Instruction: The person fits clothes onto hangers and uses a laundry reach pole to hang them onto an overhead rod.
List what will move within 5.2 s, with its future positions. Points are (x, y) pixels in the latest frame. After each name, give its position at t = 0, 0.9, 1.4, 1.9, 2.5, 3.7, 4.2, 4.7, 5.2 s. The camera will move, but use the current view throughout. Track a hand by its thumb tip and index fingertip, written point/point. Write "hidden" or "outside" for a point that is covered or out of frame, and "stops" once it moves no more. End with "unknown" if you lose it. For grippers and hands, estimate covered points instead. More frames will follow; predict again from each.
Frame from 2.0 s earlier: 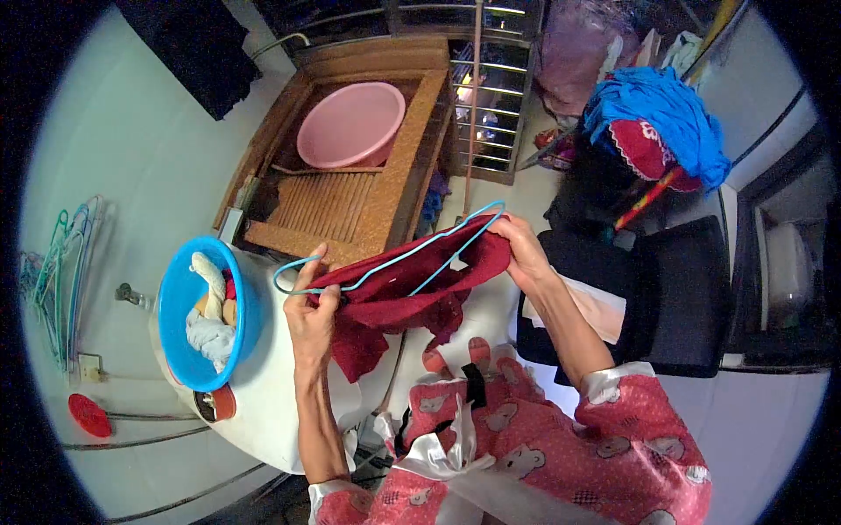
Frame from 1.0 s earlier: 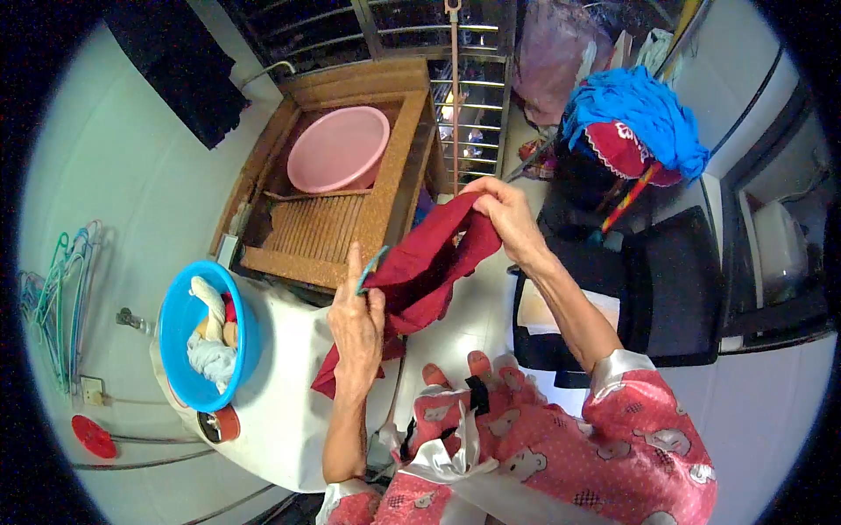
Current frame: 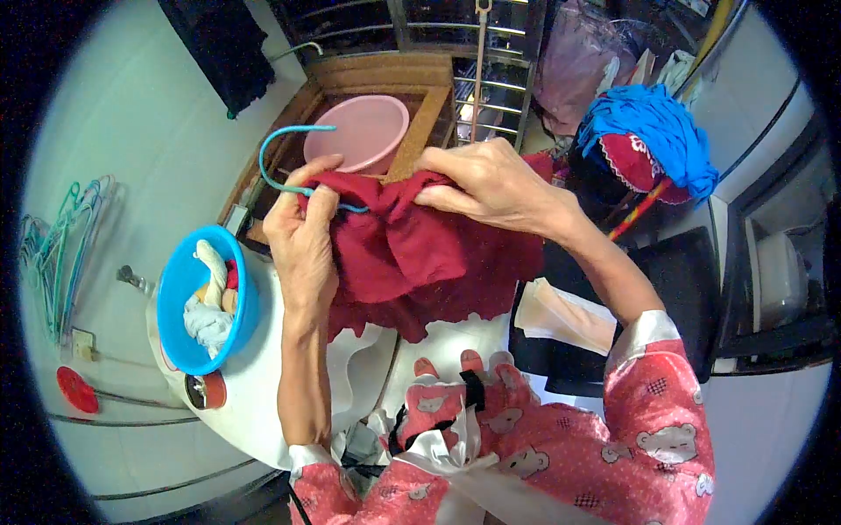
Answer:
dark red polo shirt: (423, 256) (419, 255) (457, 256) (456, 263) (452, 254) (470, 243) (412, 226) (430, 190) (435, 135)
light blue clothes hanger: (344, 205) (450, 137) (437, 157) (442, 153) (421, 142) (448, 139) (411, 125) (414, 152) (399, 134)
left hand: (327, 187)/(335, 162) (278, 294)/(278, 280) (383, 224)/(380, 200) (385, 215)/(383, 203) (364, 215)/(361, 204) (380, 201)/(380, 187) (357, 193)/(357, 185) (353, 197)/(351, 189) (367, 144)/(365, 134)
right hand: (424, 198)/(430, 174) (507, 126)/(495, 120) (508, 139)/(491, 142) (482, 149)/(469, 131) (471, 146)/(452, 135) (489, 134)/(478, 130) (454, 139)/(446, 118) (449, 128)/(444, 130) (478, 87)/(484, 84)

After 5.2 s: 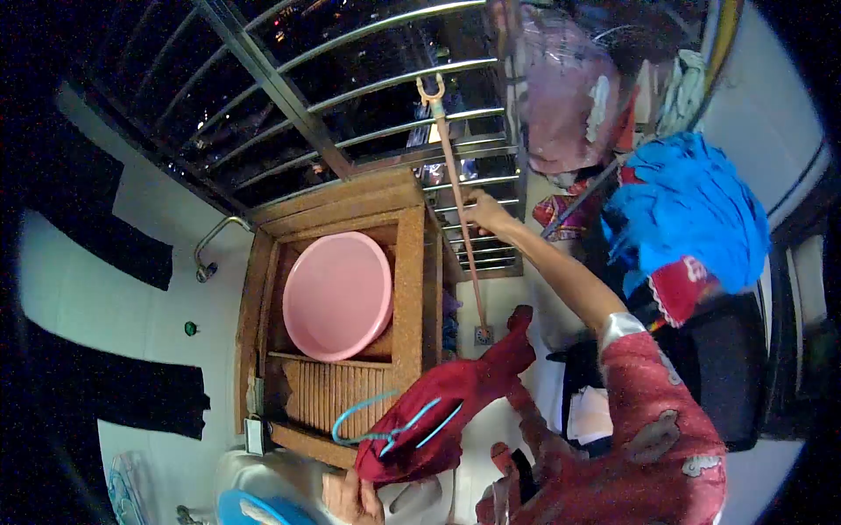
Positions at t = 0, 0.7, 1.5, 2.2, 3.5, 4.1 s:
dark red polo shirt: (440, 409) (365, 386) outside outside hidden hidden
light blue clothes hanger: (394, 434) (299, 399) outside hidden hidden hidden
pink forked laundry reach pole: (461, 210) (534, 234) outside outside hidden hidden
left hand: (364, 476)/(354, 466) (299, 456)/(291, 448) outside unknown
right hand: (460, 216)/(465, 203) (512, 260)/(515, 257) outside outside unknown

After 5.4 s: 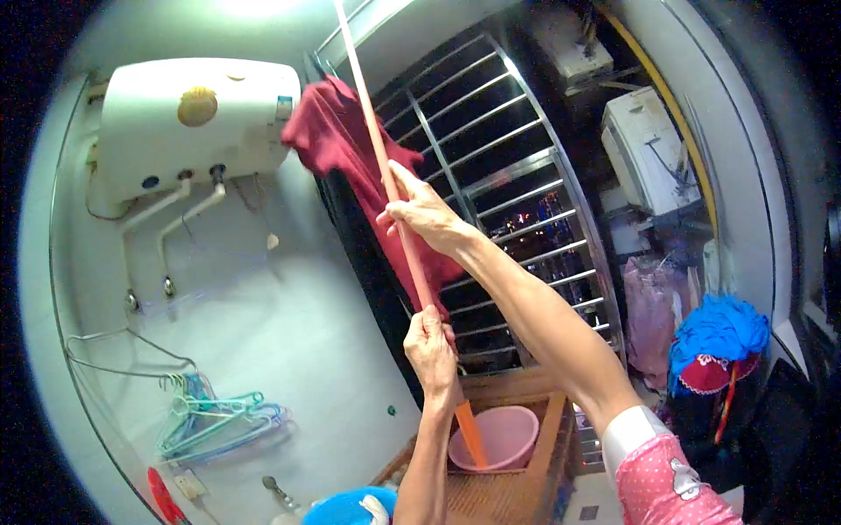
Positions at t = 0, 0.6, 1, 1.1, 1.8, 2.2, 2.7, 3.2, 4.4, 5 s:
dark red polo shirt: (368, 184) (491, 428) (490, 418) (491, 416) (580, 446) (574, 458) (571, 452) (571, 455) (563, 471) (546, 427)
light blue clothes hanger: (325, 71) (512, 395) (515, 379) (518, 378) (576, 363) (575, 377) (575, 377) (569, 380) (556, 406) (517, 333)
pink forked laundry reach pole: (405, 236) (559, 382) (537, 380) (539, 375) (602, 350) (595, 350) (592, 347) (588, 354) (567, 374) (547, 367)
left hand: (433, 311)/(447, 323) (465, 407)/(473, 399) (464, 400)/(472, 390) (465, 401)/(474, 390) (545, 474)/(535, 493) (526, 427)/(519, 412) (519, 429)/(518, 423) (500, 463)/(496, 446) (530, 448)/(522, 432) (489, 375)/(484, 377)
right hand: (390, 213)/(391, 170) (549, 412)/(549, 402) (517, 385)/(521, 374) (520, 375)/(521, 373) (572, 347)/(582, 350) (573, 361)/(583, 366) (572, 359)/(581, 362) (565, 363)/(574, 367) (552, 390)/(563, 395) (625, 482)/(618, 474)

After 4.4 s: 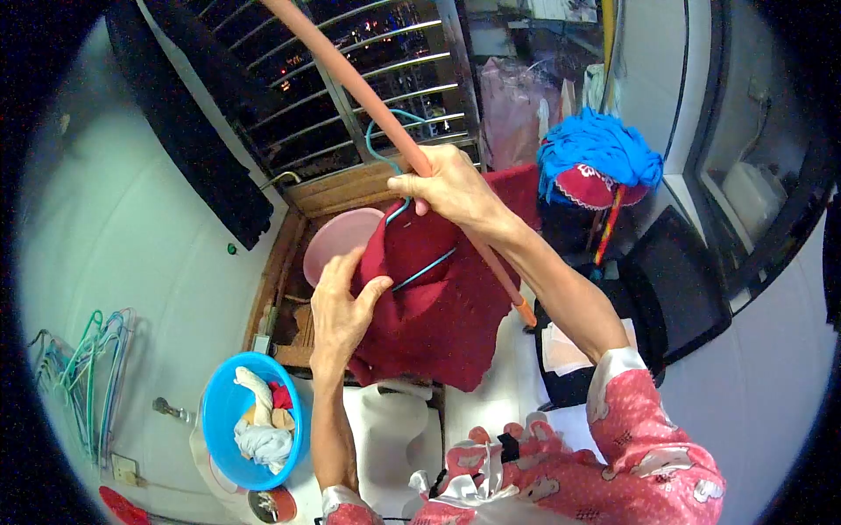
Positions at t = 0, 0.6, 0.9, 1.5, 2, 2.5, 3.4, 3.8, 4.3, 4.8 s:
dark red polo shirt: (434, 304) (394, 237) (379, 200) (368, 190) (386, 190) (400, 194) (350, 123) (281, 38) outside hidden
light blue clothes hanger: (403, 205) (333, 104) (312, 77) (309, 69) (311, 53) (330, 51) outside hidden hidden hidden
pink forked laundry reach pole: (414, 155) (384, 150) (396, 192) (501, 170) (453, 234) (444, 216) (410, 145) (378, 70) outside (195, 14)
left hand: (377, 273)/(360, 249) (298, 172)/(294, 177) (280, 147)/(279, 157) (281, 126)/(275, 138) (275, 118)/(274, 130) (289, 122)/(289, 132) (219, 48)/(190, 24) (396, 285)/(386, 267) (483, 289)/(494, 283) (340, 241)/(362, 235)
right hand: (393, 181)/(412, 188) (520, 313)/(507, 301) (548, 371)/(543, 365) (563, 368)/(561, 352) (549, 374)/(546, 363) (545, 361)/(540, 351) (507, 305)/(504, 290) (456, 195)/(444, 187) outside outside

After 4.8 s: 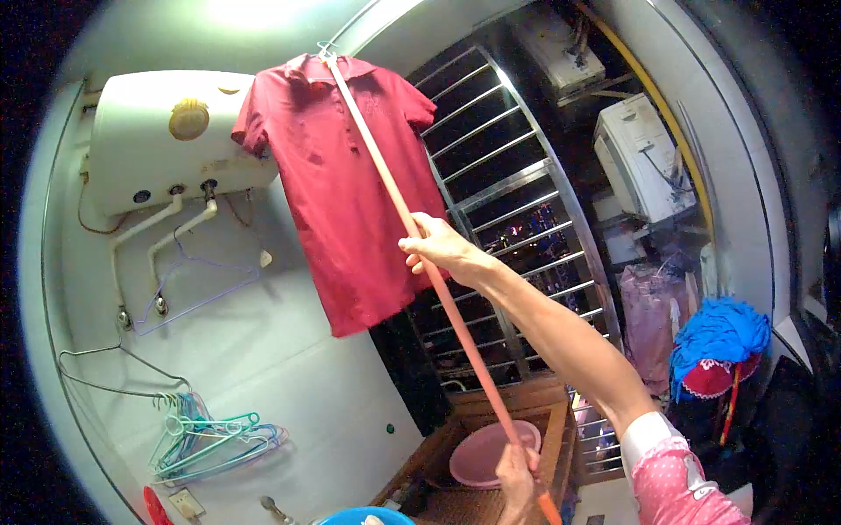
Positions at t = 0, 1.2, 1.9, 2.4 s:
dark red polo shirt: (348, 190) (361, 164) hidden hidden
pink forked laundry reach pole: (436, 278) (430, 271) (557, 446) (573, 424)
left hand: (517, 444)/(531, 441) (478, 380)/(493, 385) outside outside
right hand: (401, 243)/(404, 235) (426, 281)/(427, 249) (535, 385)/(535, 382) (566, 415)/(573, 414)

